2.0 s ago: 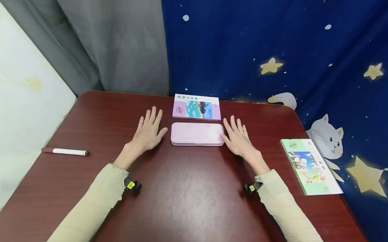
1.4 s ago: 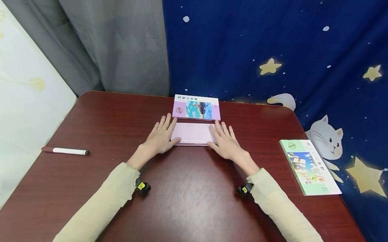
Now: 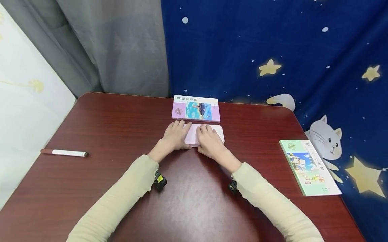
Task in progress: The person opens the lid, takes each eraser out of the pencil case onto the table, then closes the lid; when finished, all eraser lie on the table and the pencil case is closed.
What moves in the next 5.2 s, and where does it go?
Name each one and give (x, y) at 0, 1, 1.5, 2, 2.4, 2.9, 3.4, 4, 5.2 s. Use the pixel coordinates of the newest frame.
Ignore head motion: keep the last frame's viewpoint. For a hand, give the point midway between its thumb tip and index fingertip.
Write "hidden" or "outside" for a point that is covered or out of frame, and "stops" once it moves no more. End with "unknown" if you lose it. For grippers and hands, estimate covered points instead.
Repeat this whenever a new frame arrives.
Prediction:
pink pencil case: (195, 134) (194, 133) (194, 134) (197, 132) (197, 132) (197, 132) (198, 126) stops
left hand: (187, 135) (186, 136) (187, 135) (182, 132) (174, 131) (171, 123) (171, 118) (170, 117) (173, 130)
right hand: (196, 137) (195, 136) (196, 138) (208, 134) (218, 130) (218, 125) (218, 121) stops

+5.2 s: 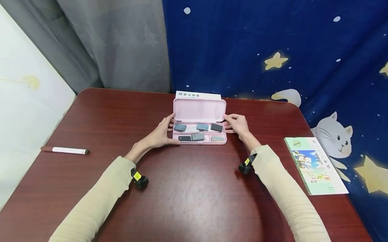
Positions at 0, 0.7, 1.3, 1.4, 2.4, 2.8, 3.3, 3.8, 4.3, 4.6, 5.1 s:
black eraser: (216, 128) (216, 128) (216, 128) (216, 128) (216, 128) (215, 127) (216, 127) (216, 127) (217, 127) (219, 126) (225, 126)
right hand: (220, 117) (221, 117) (222, 122) (222, 122) (214, 123) (212, 125) (211, 126) (211, 126) (212, 124) (214, 122) (223, 121)

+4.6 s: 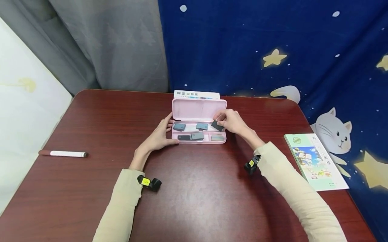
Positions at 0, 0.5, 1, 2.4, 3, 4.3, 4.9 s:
black eraser: (218, 126) (224, 125) (232, 125) (228, 127) (228, 127) hidden hidden
right hand: (213, 122) (221, 120) (229, 121) (226, 124) (226, 124) (215, 132) (211, 136)

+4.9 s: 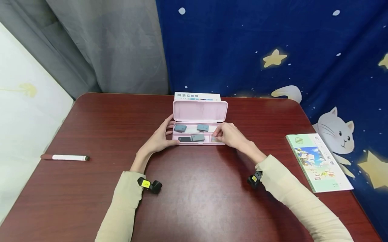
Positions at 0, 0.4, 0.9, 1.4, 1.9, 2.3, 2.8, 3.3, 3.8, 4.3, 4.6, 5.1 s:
light gray-green eraser: (216, 139) (216, 140) (216, 140) (216, 139) (217, 137) (219, 134) (222, 132) (227, 128) (233, 126) stops
right hand: (212, 138) (211, 138) (211, 139) (211, 139) (212, 135) (215, 131) (218, 127) (224, 124) (230, 123) stops

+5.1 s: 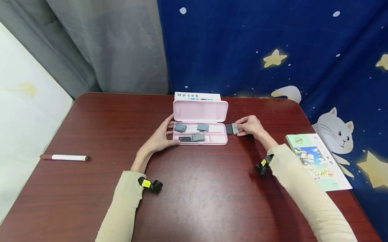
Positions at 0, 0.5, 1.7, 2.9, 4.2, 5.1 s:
right hand: (232, 125) (233, 125) (233, 126) (230, 121) (197, 126) (197, 125)

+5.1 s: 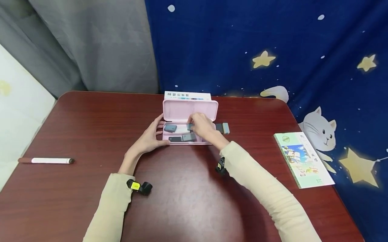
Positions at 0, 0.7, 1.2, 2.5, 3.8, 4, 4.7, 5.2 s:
blue-gray eraser: (190, 127) (192, 128) (193, 128) (196, 126) (205, 126) (208, 125) (221, 125) (231, 125)
right hand: (187, 125) (188, 124) (189, 123) (191, 122) (202, 122) (205, 122) (218, 122) (230, 122)

